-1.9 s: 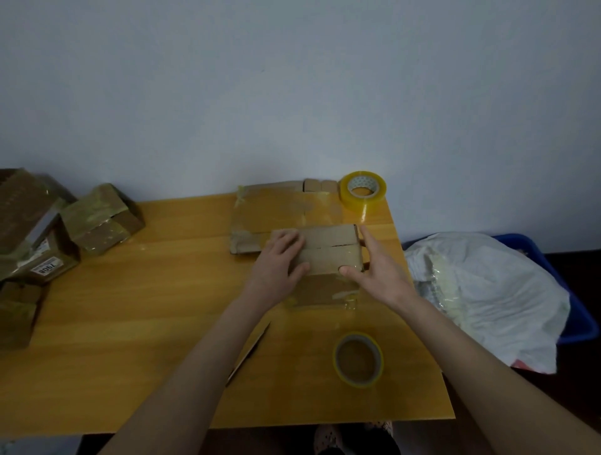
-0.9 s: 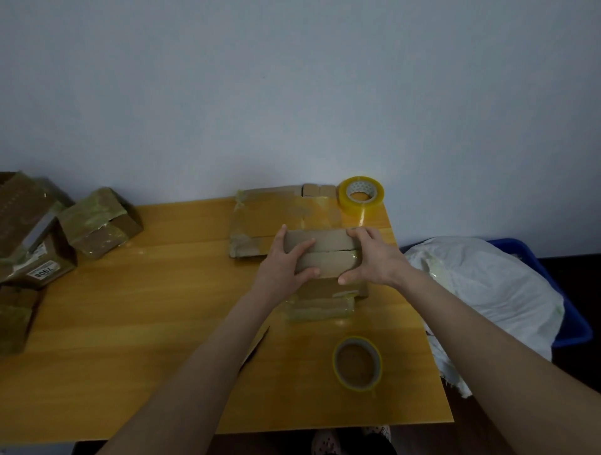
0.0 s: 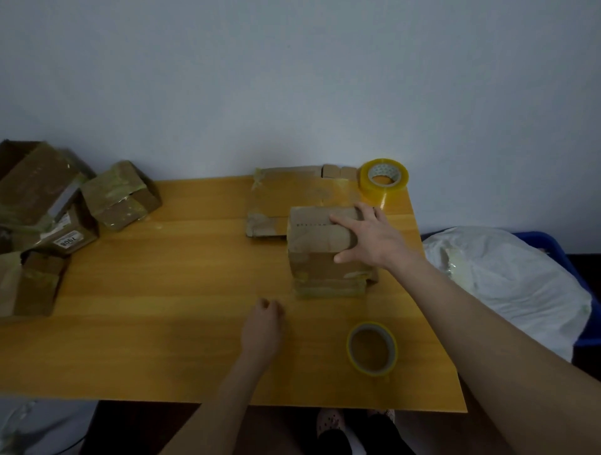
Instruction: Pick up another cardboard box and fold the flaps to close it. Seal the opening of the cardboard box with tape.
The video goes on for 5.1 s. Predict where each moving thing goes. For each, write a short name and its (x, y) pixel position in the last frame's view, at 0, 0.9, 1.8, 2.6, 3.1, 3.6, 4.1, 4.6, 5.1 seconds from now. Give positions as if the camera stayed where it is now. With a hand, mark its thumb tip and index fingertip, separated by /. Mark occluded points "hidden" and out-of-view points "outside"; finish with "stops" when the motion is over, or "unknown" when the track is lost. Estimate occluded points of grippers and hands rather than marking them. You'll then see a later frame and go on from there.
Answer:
small brown cardboard box: (327, 250) (337, 265) (339, 276) (335, 264) (338, 267) (340, 269) (341, 272) (331, 273) (336, 271)
thin yellow tape roll: (372, 348) (372, 348) (372, 348) (372, 348) (372, 348) (375, 341) (348, 236) (340, 243) (350, 246)
left hand: (281, 310)/(278, 307) (317, 251)/(292, 222) (318, 274)/(294, 243) (331, 275)/(315, 245) (320, 275)/(323, 248) (319, 275)/(322, 249) (318, 278)/(321, 252) (317, 280)/(317, 255) (316, 281)/(317, 255)
right hand: (334, 258)/(330, 213) (347, 262)/(350, 226) (355, 278)/(360, 243) (348, 279)/(353, 247) (354, 269)/(358, 260) (357, 353)/(360, 361) (354, 258)/(354, 249) (325, 262)/(332, 249) (345, 255)/(356, 247)

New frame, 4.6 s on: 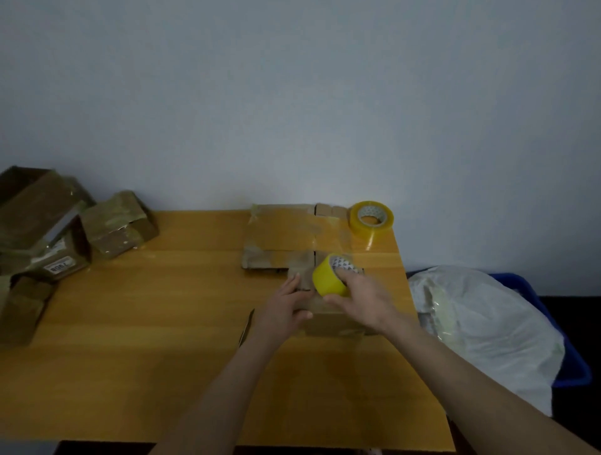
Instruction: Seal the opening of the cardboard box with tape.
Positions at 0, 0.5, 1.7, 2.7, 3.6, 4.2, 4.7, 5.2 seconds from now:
thin yellow tape roll: (335, 277) (343, 280) (337, 271) (338, 281) (345, 280) (340, 279) (373, 278) (379, 281)
left hand: (311, 312)/(311, 288) (310, 314)/(311, 288) (297, 270)/(279, 253) (307, 273)/(309, 288) (268, 282)/(269, 299) (328, 304)/(306, 271) (323, 306)/(309, 274) (363, 314)/(330, 274)
right hand: (320, 295)/(327, 282) (339, 288)/(349, 281) (336, 260)/(338, 260) (337, 265)/(335, 268) (326, 282)/(334, 257) (320, 283)/(327, 256) (370, 279)/(359, 247) (387, 291)/(383, 260)

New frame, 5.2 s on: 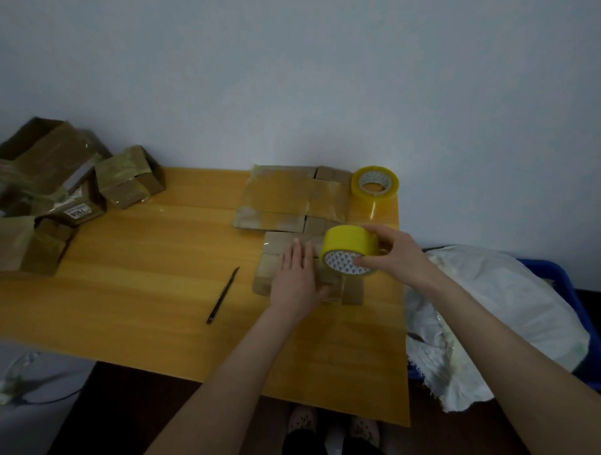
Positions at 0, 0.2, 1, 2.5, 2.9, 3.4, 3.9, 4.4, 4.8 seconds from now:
small brown cardboard box: (302, 267) (307, 267) (286, 252) (280, 250) stops
thin yellow tape roll: (349, 250) (355, 252) (355, 276) (343, 290) (350, 289) (349, 285) (354, 298) (360, 298) (366, 302)
slim metal utility knife: (223, 296) (223, 296) (223, 296) (231, 297) (312, 271) (318, 262) (323, 265) (299, 306) (326, 308)
left hand: (332, 282)/(305, 238) (327, 281)/(306, 239) (324, 270)/(319, 235) (224, 312)/(222, 310) (303, 295)/(306, 264) (304, 285)/(313, 259) (304, 284)/(317, 263) (296, 313)/(292, 309) (317, 303)/(320, 297)
right hand: (352, 260)/(356, 227) (357, 260)/(357, 224) (341, 267)/(346, 249) (336, 262)/(337, 265) (343, 259)/(344, 264) (347, 253)/(344, 259) (348, 261)/(345, 268) (358, 262)/(360, 271) (362, 268)/(362, 274)

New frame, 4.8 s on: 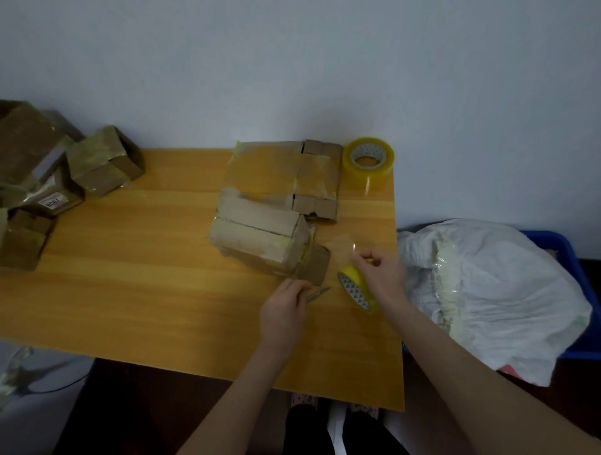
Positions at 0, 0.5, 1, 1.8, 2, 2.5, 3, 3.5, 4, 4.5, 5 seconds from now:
small brown cardboard box: (262, 235) (262, 235) (261, 232) (269, 234) (270, 237) (242, 241) (228, 239) (229, 252) (229, 255) (238, 261) (254, 235)
thin yellow tape roll: (357, 287) (355, 290) (358, 290) (332, 305) stops
slim metal utility knife: (316, 295) (299, 300) (284, 306) stops
left hand: (305, 291)/(309, 284) (340, 255)/(336, 250) (291, 238)/(289, 226) (254, 220)/(225, 215) (223, 211)/(226, 226) (217, 244)/(218, 253) (198, 228)/(197, 220) (200, 241)/(206, 235) (198, 247)/(201, 235) (213, 263)/(204, 241) (232, 242)/(223, 222)
right hand: (352, 252)/(352, 258) (348, 261)/(348, 265) (339, 297)/(336, 265) (270, 222)/(303, 228) (293, 220)/(299, 232) (257, 232)/(269, 220) (225, 240)/(248, 234) (222, 253)/(244, 257) (227, 257)/(244, 263) (237, 269)/(256, 276) (260, 245)/(277, 249)

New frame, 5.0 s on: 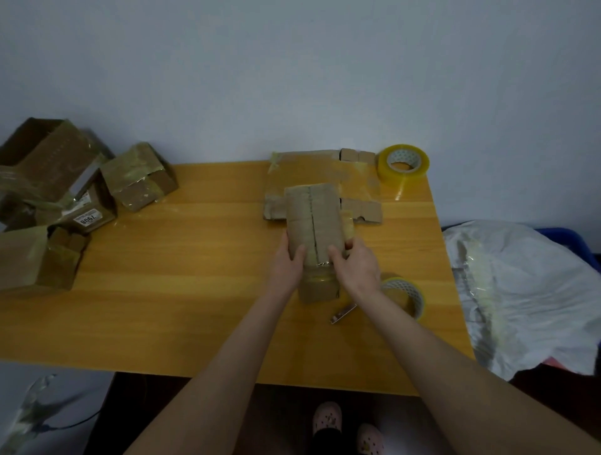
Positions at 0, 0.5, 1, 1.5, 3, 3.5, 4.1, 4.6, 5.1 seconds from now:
small brown cardboard box: (316, 236) (311, 254) (320, 240) (314, 240) stops
thin yellow tape roll: (399, 298) (399, 298) (399, 298) (398, 300) (408, 283) (389, 281) (380, 269) (373, 255) (361, 253)
slim metal utility knife: (346, 311) (346, 311) (346, 311) (346, 311) (346, 311) (441, 324) (396, 307) (391, 311) (391, 311)
left hand: (303, 242)/(288, 224) (295, 254)/(286, 239) (299, 235)/(287, 216) (298, 264)/(317, 238) (378, 291)/(374, 284) (386, 272)/(377, 258) (373, 269)/(368, 254) (360, 229)/(360, 228) (336, 226)/(336, 236)
right hand: (330, 243)/(343, 247) (332, 251)/(340, 258) (343, 252)/(341, 249) (385, 318)/(392, 312) (419, 293)/(412, 290) (438, 328)/(447, 314) (399, 261)/(392, 287) (372, 259)/(384, 270) (358, 252)/(368, 263)

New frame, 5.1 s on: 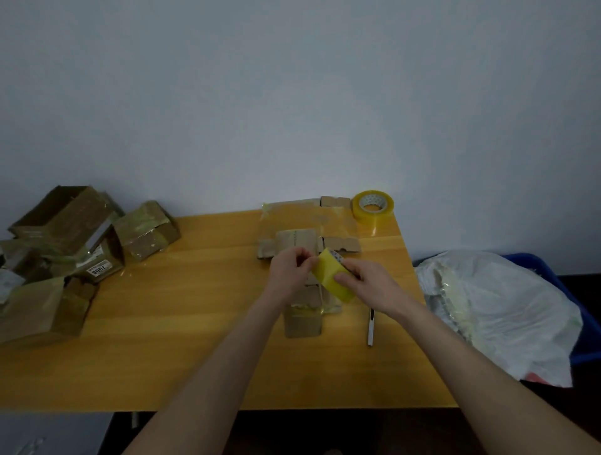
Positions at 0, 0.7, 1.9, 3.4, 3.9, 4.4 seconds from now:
small brown cardboard box: (301, 280) (301, 280) (301, 280) (302, 270) stops
thin yellow tape roll: (334, 275) (333, 288) (329, 283) (350, 285) (339, 290) (355, 287)
slim metal utility knife: (371, 326) (371, 326) (371, 326) (330, 274) (318, 280) (315, 276)
left hand: (315, 256)/(315, 263) (278, 264)/(281, 267) (268, 286)/(271, 289) (304, 279)/(305, 272) (317, 284)/(314, 277) (309, 283)/(309, 278)
right hand: (332, 274)/(341, 283) (325, 292)/(341, 294) (322, 276)/(328, 271) (332, 295)/(332, 300) (332, 295)/(340, 280) (343, 281)/(347, 269)

